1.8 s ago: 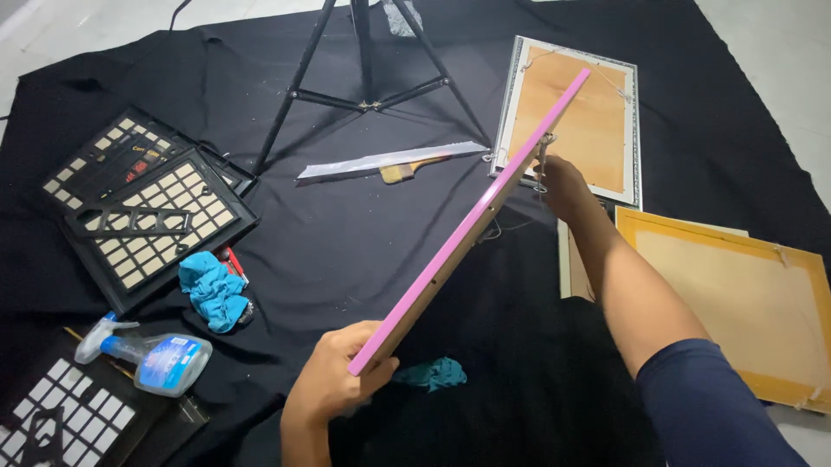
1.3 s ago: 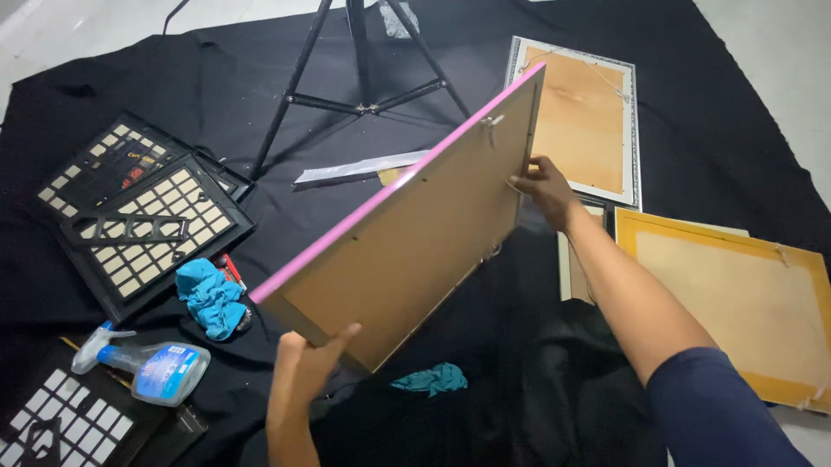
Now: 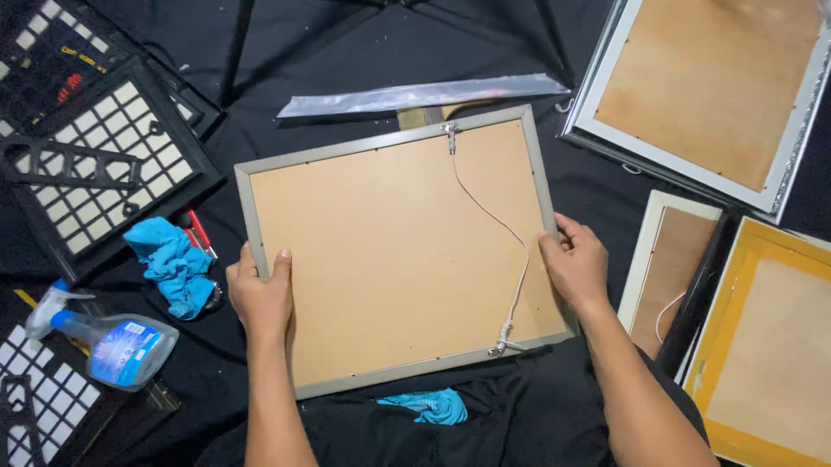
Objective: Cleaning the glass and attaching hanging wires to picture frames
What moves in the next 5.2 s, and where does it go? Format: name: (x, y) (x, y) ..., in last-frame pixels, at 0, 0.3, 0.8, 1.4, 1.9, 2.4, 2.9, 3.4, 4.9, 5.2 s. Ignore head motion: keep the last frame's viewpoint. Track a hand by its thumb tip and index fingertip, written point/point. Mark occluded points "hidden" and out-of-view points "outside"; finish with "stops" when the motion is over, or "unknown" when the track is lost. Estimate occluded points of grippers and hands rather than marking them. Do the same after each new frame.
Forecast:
pink-edged picture frame with grey back border: (406, 253) (411, 250) (408, 233) (384, 266) stops
white hanging cord: (525, 246) (524, 246) (518, 232) (500, 295) (461, 318) (484, 313) (484, 297) (489, 307) (493, 331) (498, 316)
left hand: (286, 255)/(253, 244) (288, 251)/(255, 242) (293, 238)/(266, 226) (498, 338)/(479, 309) (464, 344)/(459, 338) (464, 353)/(457, 319) (467, 340)/(463, 311) (474, 341)/(472, 316) (386, 292)/(323, 278) (460, 338)/(458, 321)
right hand: (542, 238)/(554, 219) (537, 237)/(553, 221) (533, 228)/(547, 208) (513, 328)/(511, 318) (496, 338)/(496, 324) (468, 355)/(461, 339) (477, 315)/(485, 302) (489, 321)/(499, 319) (502, 304)/(503, 306) (503, 303)/(503, 306)

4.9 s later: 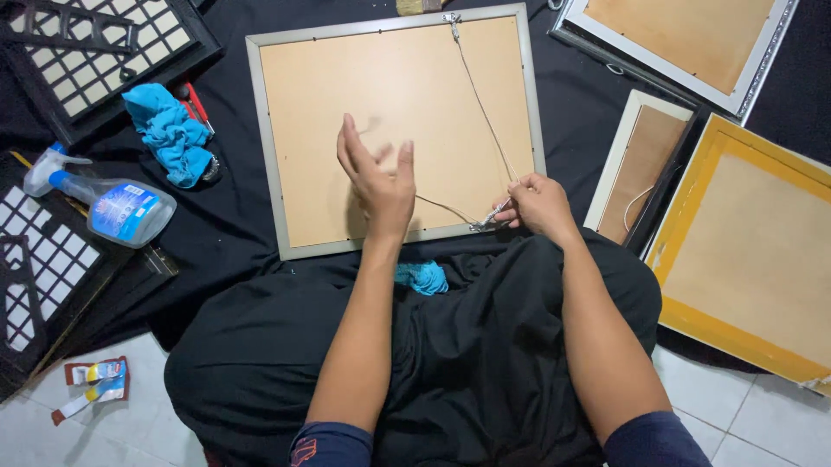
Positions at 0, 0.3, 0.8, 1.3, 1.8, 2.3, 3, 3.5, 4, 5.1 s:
white hanging cord: (504, 202) (503, 205) (499, 195) (487, 207) stops
left hand: (409, 145)/(348, 119) (469, 215)/(467, 202) (478, 225)/(469, 224) (473, 226)/(465, 224) stops
right hand: (511, 186)/(510, 191) (511, 187)/(510, 193) (484, 207)/(493, 211) (477, 220)/(487, 223) (478, 216)/(483, 222) (477, 224)/(484, 225) (481, 221)/(492, 218) stops

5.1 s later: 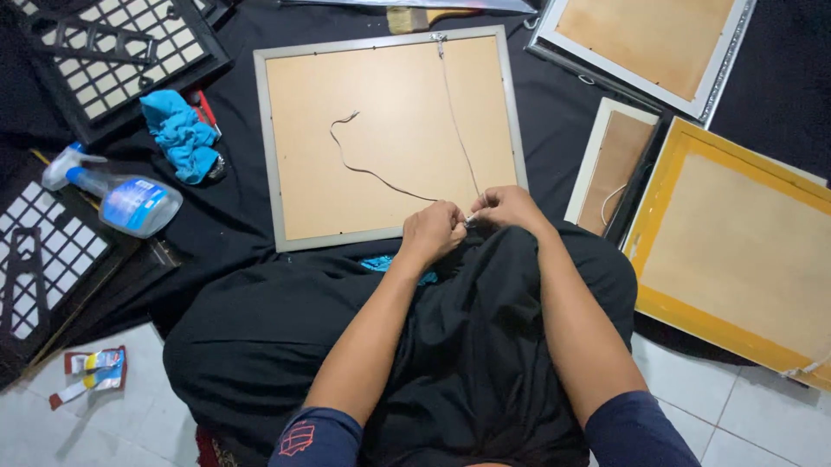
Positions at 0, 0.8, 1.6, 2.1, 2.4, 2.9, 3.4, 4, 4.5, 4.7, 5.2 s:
left hand: (461, 227)/(457, 226) (465, 225)/(458, 228) (464, 223)/(458, 226) (460, 227)/(449, 231) (445, 219)/(441, 219) (458, 224)/(455, 228) (461, 227)/(456, 226) (459, 226)/(456, 229) stops

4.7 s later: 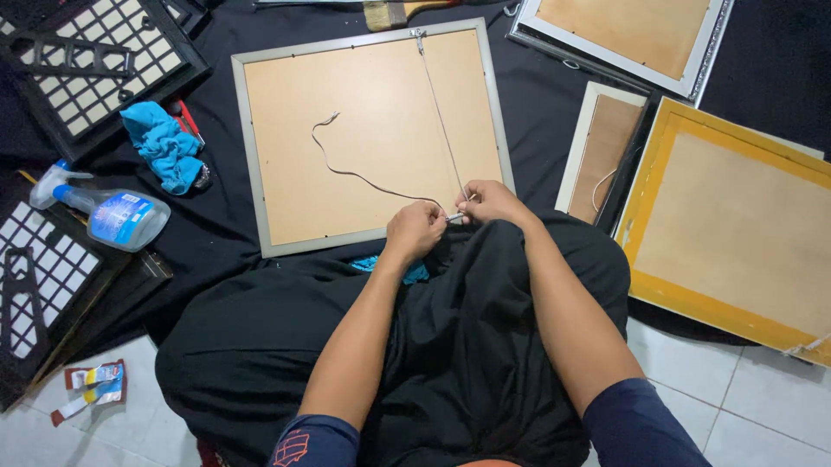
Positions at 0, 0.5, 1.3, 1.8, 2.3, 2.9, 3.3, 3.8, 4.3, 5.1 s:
right hand: (462, 208)/(460, 206) (455, 218)/(467, 220) (462, 218)/(463, 216) (457, 221)/(464, 221) (463, 216)/(465, 212) (461, 217)/(467, 215) (460, 221)/(471, 225) (452, 220)/(461, 218) (450, 222)/(459, 220) (451, 215)/(453, 211)

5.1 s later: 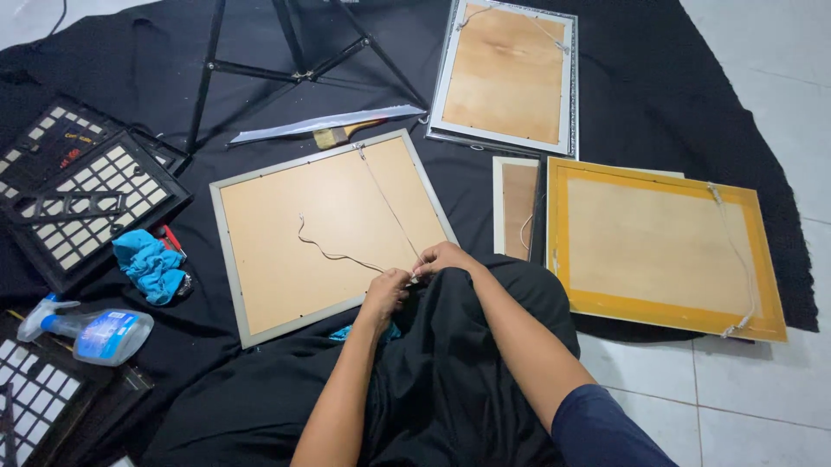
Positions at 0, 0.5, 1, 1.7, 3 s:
left hand: (410, 276)/(409, 281) (405, 268)/(406, 276) (396, 256)/(396, 264) (378, 243)/(390, 245) (415, 281)/(405, 272)

